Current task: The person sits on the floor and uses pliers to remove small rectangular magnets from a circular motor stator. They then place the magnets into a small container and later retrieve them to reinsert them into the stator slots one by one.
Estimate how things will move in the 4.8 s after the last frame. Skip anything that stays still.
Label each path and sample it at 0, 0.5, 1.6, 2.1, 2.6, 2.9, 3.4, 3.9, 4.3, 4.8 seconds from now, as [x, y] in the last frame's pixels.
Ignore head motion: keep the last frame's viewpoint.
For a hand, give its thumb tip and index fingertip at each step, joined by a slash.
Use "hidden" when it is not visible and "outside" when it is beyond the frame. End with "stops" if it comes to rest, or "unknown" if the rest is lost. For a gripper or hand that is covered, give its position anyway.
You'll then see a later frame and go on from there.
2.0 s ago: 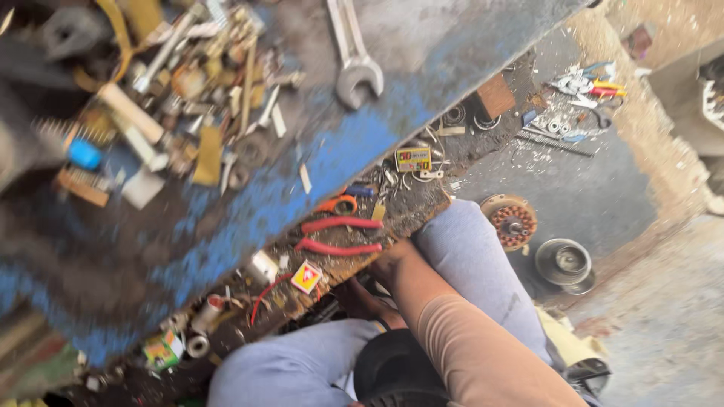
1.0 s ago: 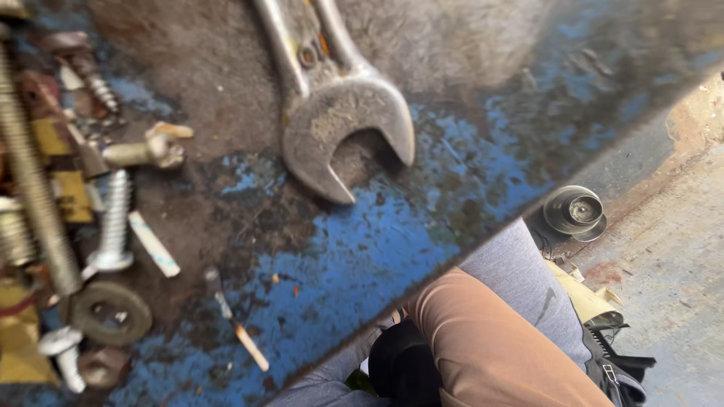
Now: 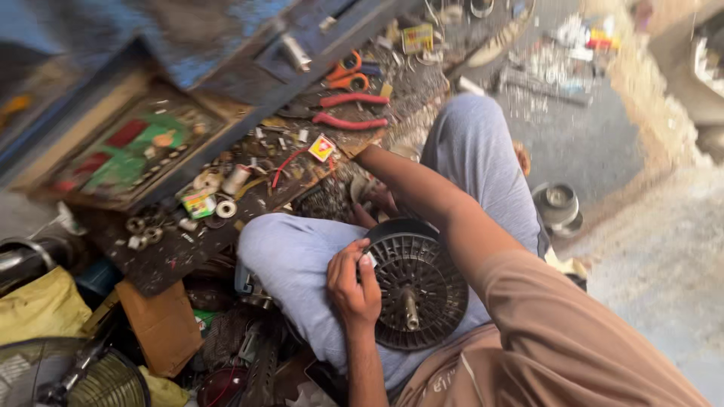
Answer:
rolled white plastic insulation sheet: hidden [343, 178] [496, 264] outside [249, 370] [266, 366] [270, 335] outside stops
slotted metal stator with shaft: [407, 296] [407, 296] [407, 296] [407, 296] [407, 296] [407, 296] [407, 296] [407, 296] [386, 296] [388, 309]
small white insulation piece: [371, 260] [364, 262] [363, 326] hidden hidden hidden [342, 338] [423, 335] [432, 318] [444, 296]
left hand: [364, 254]/[366, 253] [364, 260]/[364, 247] [357, 326]/[360, 325] [311, 399]/[314, 392] [281, 365]/[282, 355] [300, 357]/[302, 350] [330, 332]/[334, 328] [415, 348]/[416, 339] [396, 296]/[384, 289] [359, 289]/[368, 280]
right hand: [307, 152]/[296, 128] [351, 170]/[336, 165] [573, 189]/[581, 124] [448, 234]/[404, 161] [301, 261]/[278, 248] [362, 375]/[330, 355] [402, 327]/[392, 324] [430, 332]/[422, 324] [460, 293]/[455, 294] [456, 290]/[452, 289]

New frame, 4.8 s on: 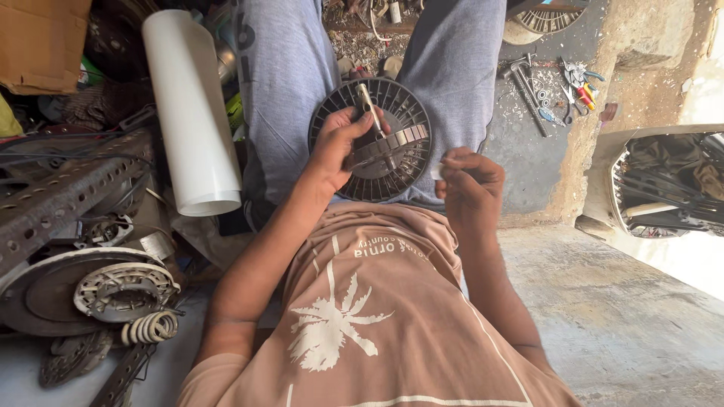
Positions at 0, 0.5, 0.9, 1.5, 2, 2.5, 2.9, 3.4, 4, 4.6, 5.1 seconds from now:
slotted metal stator with shaft: [382, 147] [382, 135] [390, 122] [390, 122] [392, 122] [386, 122] [380, 127] [382, 128] [385, 126] [382, 128] [373, 133]
small white insulation piece: [437, 171] [414, 144] [400, 168] [391, 176] [391, 142] [388, 140] [389, 145] [387, 145] [383, 143] hidden hidden
left hand: [368, 114]/[379, 116] [354, 108]/[361, 100] [394, 170]/[398, 165] [384, 170]/[384, 173] [365, 144]/[367, 114] [368, 145]/[374, 118] [381, 157]/[371, 116] [391, 153]/[374, 120] [384, 149]/[372, 121] [385, 147]/[372, 124] [381, 151]/[361, 119]
right hand: [449, 173]/[452, 165] [424, 148]/[428, 139] [412, 171]/[411, 165] [389, 187]/[398, 168] [392, 148]/[402, 142] [392, 141]/[398, 138] [397, 151]/[396, 137] [399, 148]/[398, 145] [392, 154]/[394, 152] [386, 142]/[410, 118] [388, 147]/[400, 119]

